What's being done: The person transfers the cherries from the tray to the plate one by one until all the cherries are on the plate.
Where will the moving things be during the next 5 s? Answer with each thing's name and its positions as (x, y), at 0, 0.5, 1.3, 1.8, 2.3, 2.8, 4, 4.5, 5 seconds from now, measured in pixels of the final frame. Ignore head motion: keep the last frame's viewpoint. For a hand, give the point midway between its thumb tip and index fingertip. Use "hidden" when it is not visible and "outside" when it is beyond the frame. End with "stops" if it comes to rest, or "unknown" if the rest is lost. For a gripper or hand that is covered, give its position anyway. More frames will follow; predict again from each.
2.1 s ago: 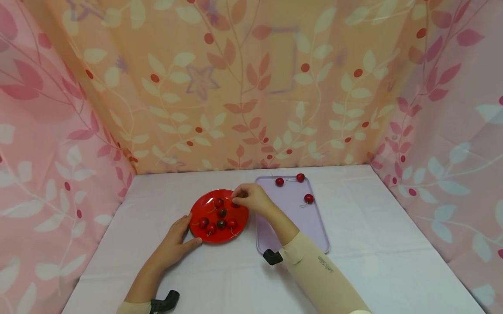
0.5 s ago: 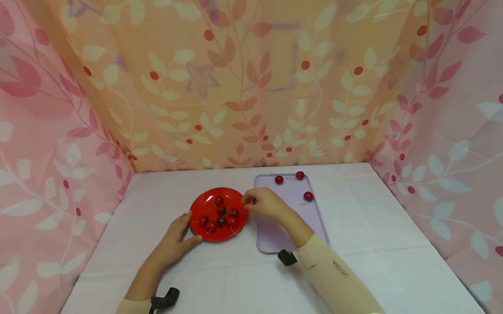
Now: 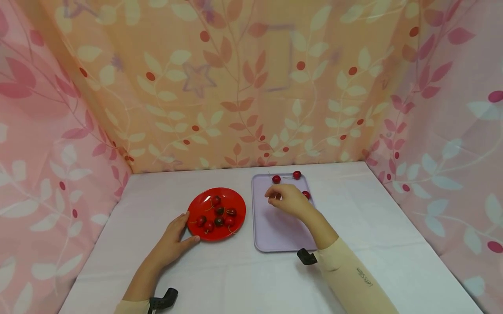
dark red cherry: (307, 194) (307, 194) (307, 194) (304, 193) (301, 195) (305, 196) (293, 204) (284, 205) (285, 203)
right hand: (267, 201) (288, 202) (301, 203) (301, 206) (303, 205) (305, 204) (295, 199) (285, 201) (286, 199)

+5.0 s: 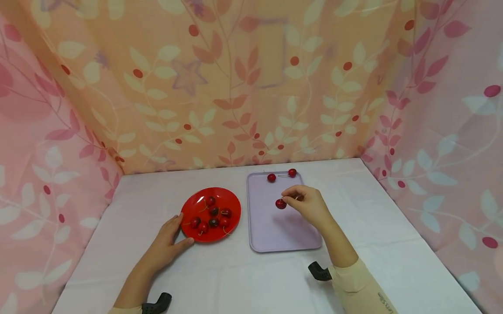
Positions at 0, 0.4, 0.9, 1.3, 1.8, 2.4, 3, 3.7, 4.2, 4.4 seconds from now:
dark red cherry: (281, 203) (274, 200) (246, 200) (227, 203) (213, 210) (205, 211) (206, 216) stops
right hand: (282, 199) (273, 194) (243, 193) (224, 198) (207, 203) (199, 206) (203, 215) (218, 213) (247, 191) (255, 182)

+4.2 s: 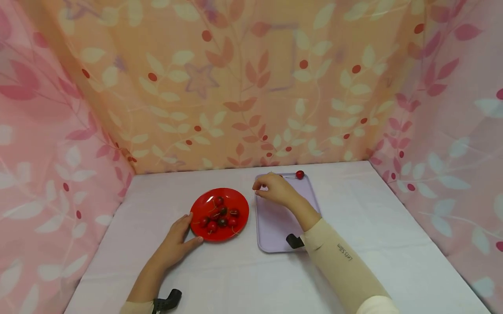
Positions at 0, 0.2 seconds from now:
right hand: (255, 192) (263, 183)

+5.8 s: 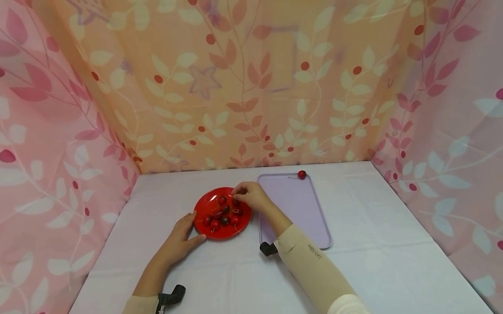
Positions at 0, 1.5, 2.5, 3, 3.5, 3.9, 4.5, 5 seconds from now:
right hand: (231, 196) (246, 207) (272, 192) (290, 185) (297, 179) (292, 170) (291, 175) (290, 178)

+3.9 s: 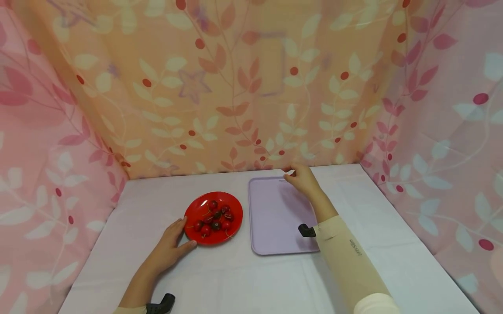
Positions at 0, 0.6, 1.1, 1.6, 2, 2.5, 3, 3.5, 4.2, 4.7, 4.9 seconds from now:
red cherry: (290, 177) (287, 178) (285, 178) (285, 177) (282, 185) (271, 191) (261, 198) (257, 207) (245, 211) (231, 220) (227, 224)
right hand: (283, 174) (282, 178) (282, 181) (282, 179) (283, 175) (273, 183) (267, 191) (264, 195) (253, 203) (240, 213) (236, 217)

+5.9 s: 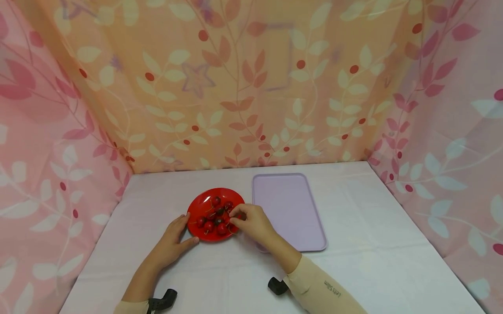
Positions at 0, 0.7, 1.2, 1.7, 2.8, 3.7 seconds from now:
right hand: (229, 220) (229, 223) (237, 220) (255, 219) (302, 219) (326, 215)

